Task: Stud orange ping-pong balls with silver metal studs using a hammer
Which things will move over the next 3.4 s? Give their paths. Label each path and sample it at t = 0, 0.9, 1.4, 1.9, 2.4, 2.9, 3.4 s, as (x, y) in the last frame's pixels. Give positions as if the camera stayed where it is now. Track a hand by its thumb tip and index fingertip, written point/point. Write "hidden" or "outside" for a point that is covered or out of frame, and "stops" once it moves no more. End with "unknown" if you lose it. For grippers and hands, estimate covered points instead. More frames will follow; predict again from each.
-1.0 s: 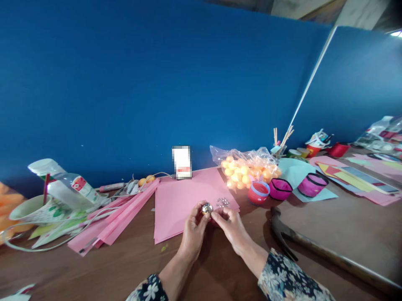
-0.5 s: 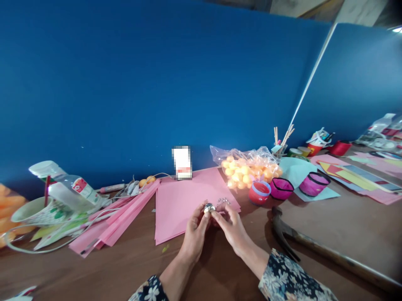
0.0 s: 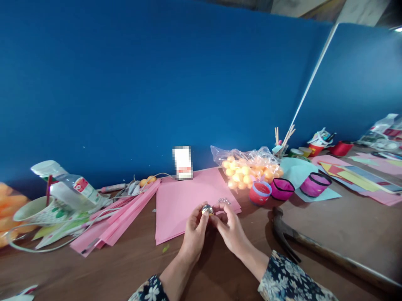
left hand: (207, 212)/(207, 203) (208, 213)/(212, 206) (205, 210)/(210, 202) (206, 211)/(210, 205) (206, 212)/(208, 202) (203, 210)/(205, 204) (213, 217)/(206, 205)
right hand: (213, 215)/(213, 209) (213, 221)/(210, 207) (216, 213)/(213, 203) (215, 215)/(212, 204) (212, 220)/(213, 204) (295, 230)/(291, 213) (300, 249)/(296, 240)

